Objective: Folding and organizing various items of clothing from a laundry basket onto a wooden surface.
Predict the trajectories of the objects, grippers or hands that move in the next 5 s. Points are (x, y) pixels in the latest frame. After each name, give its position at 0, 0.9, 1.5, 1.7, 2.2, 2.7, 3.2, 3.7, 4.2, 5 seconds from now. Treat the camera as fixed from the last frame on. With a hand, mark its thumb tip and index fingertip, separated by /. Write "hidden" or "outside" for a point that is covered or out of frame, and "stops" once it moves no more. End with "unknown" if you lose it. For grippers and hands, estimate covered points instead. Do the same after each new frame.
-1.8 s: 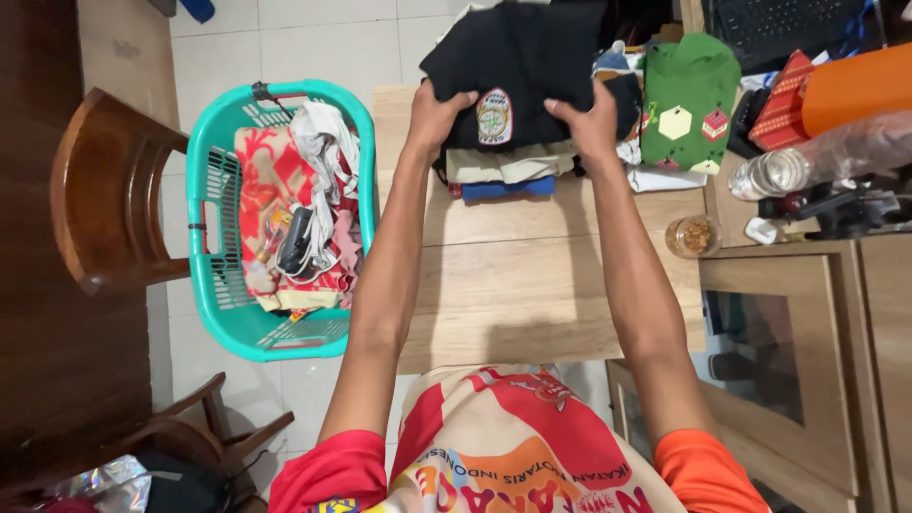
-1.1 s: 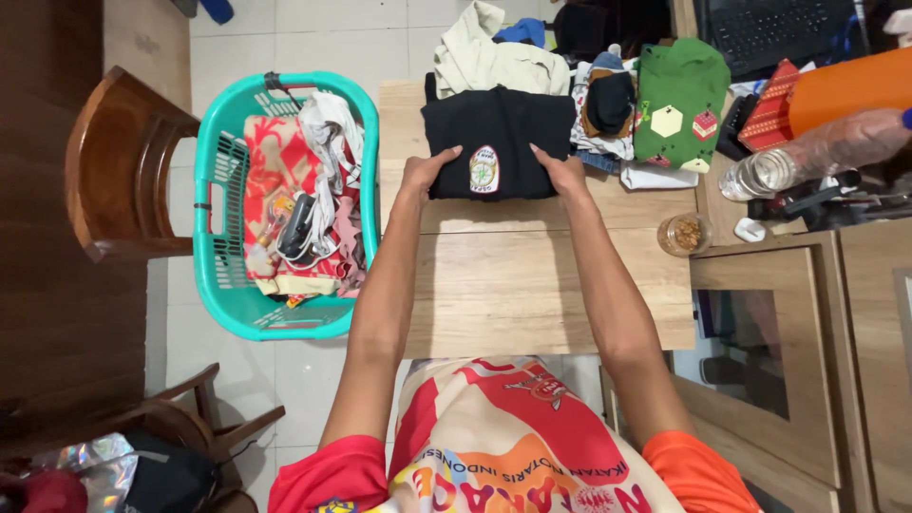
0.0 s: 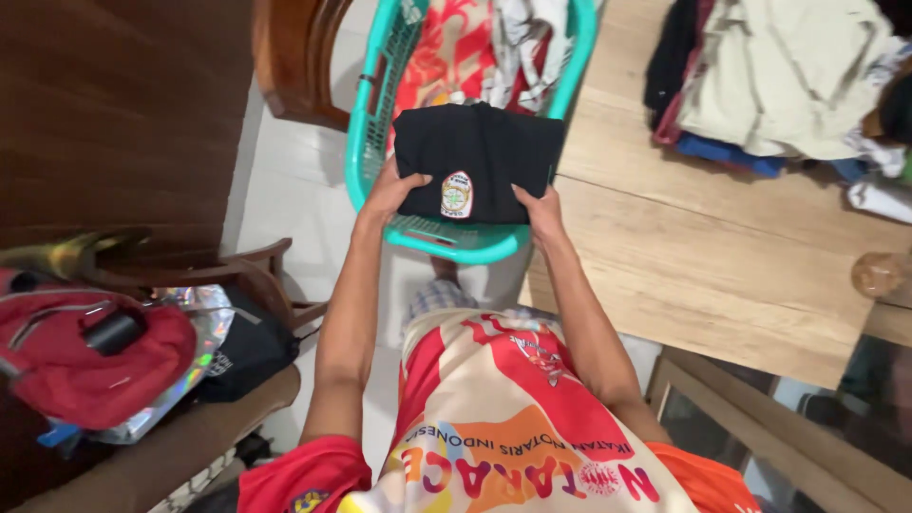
black garment with badge: (475, 164) (434, 182) (412, 181) (412, 181) (412, 181) (412, 181) (412, 181) (412, 181) (412, 181) hidden
cream garment: (784, 74) (784, 74) (784, 74) (784, 74) (770, 45) (776, 46) (797, 48) (838, 50) (641, 60) (426, 146)
left hand: (431, 180)/(426, 148) (401, 182)/(377, 160) (564, 124)/(552, 93) (655, 104)/(644, 69) (727, 57)/(699, 35) (768, 53)/(732, 22) (799, 61)/outside (835, 47)/outside (621, 54)/(621, 12) (397, 158)/(381, 134)
right hand: (514, 187)/(517, 176) (450, 214)/(474, 198) (610, 167)/(632, 166) (704, 148)/(735, 147) (770, 91)/(845, 85) (787, 92)/(809, 83) (800, 95)/(815, 87) (898, 117)/(905, 75) (684, 97)/(698, 53) (434, 169)/(475, 147)

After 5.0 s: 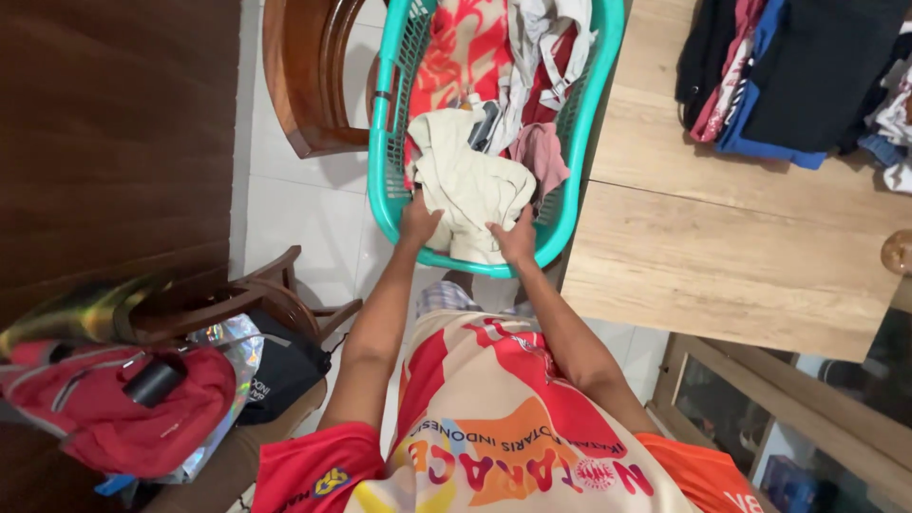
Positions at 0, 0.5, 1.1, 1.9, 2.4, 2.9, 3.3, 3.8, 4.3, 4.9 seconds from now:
cream garment: (467, 188) (467, 181) (462, 207) stops
plain black shirt: (819, 74) (819, 74) (819, 74) (819, 74) (829, 78) (790, 137) (752, 139) (575, 138) (451, 104) (442, 98)
left hand: (444, 210)/(424, 185) (450, 202)/(467, 170) (501, 200)/(513, 161) (803, 135)/(816, 93) (812, 113)/(789, 95) (756, 164)/(764, 128) (750, 146)/(743, 137) (565, 148)/(558, 126) (428, 117)/(399, 84) (440, 164)/(435, 123)
right hand: (487, 222)/(527, 194) (470, 224)/(485, 172) (506, 217)/(535, 166) (829, 142)/(883, 127) (847, 127)/(834, 124) (854, 151)/(827, 145) (794, 163)/(800, 137) (602, 158)/(604, 137) (458, 133)/(475, 110) (446, 146)/(456, 109)

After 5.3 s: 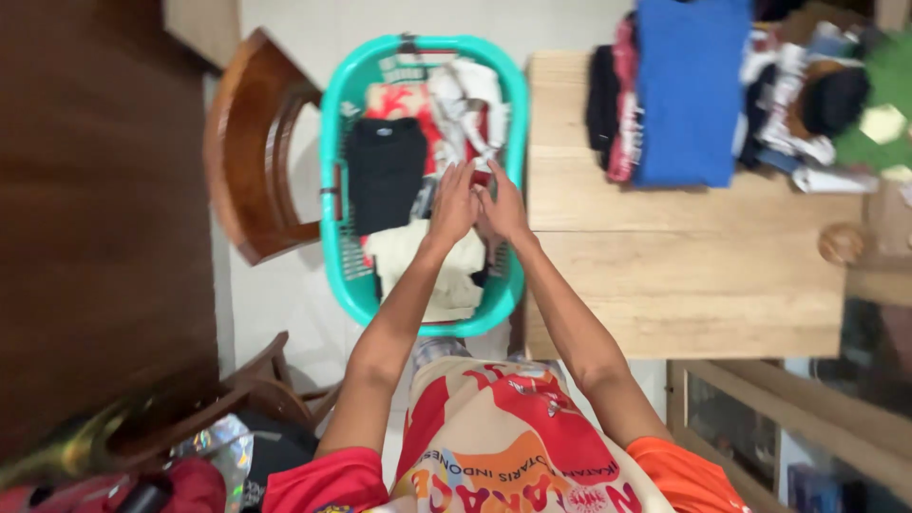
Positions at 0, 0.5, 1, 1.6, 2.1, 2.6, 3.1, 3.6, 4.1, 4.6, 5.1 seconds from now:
blue shirt: (690, 88) (690, 88) (690, 87) (690, 97) (687, 100) (681, 117) (674, 150) (591, 171) (455, 185) (403, 166) (400, 169)
left hand: (473, 197)/(471, 160) (658, 179)/(666, 143) (659, 179)/(635, 170) (635, 169)/(630, 165) (656, 150)/(654, 129) (675, 134)/(664, 132) (657, 162)/(651, 148) (570, 191)/(562, 166) (430, 209)/(427, 186) (377, 222)/(360, 211) (391, 199)/(366, 177)
right hand: (477, 187)/(489, 157) (663, 171)/(684, 151) (710, 171)/(743, 164) (724, 181)/(728, 162) (741, 142)/(718, 140) (713, 149)/(702, 141) (720, 171)/(713, 149) (633, 193)/(627, 164) (480, 205)/(478, 175) (426, 214)/(446, 190) (437, 202)/(453, 174)

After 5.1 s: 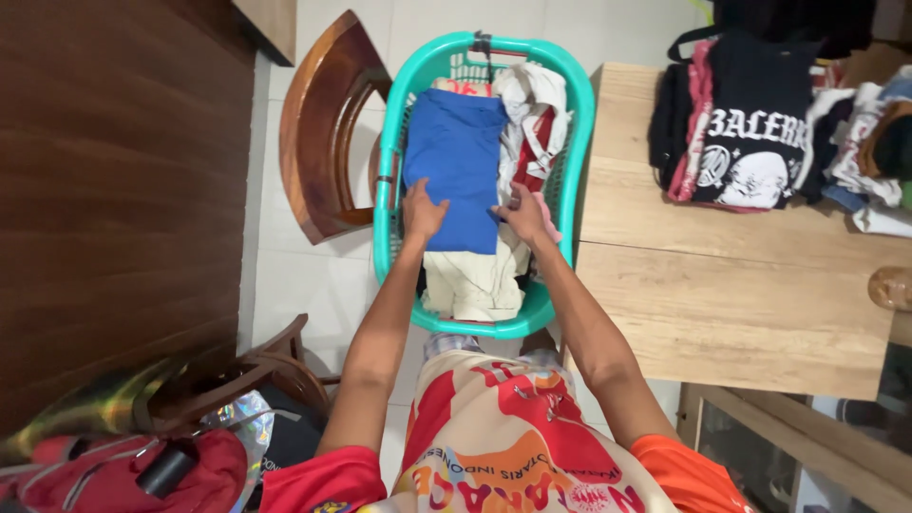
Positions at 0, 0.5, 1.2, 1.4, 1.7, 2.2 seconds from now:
black T-shirt with white graphic: (755, 125) (755, 125) (755, 125) (760, 127) (763, 130) (769, 144)
left hand: (448, 200)/(425, 176) (572, 184)/(555, 152) (711, 196)/(691, 171) (710, 193)/(688, 174) (707, 187)/(699, 178) (713, 171)/(711, 160)
right hand: (492, 208)/(511, 181) (598, 199)/(621, 174) (747, 204)/(791, 188) (757, 197)/(794, 187) (778, 189)/(782, 190) (792, 196)/(790, 179)

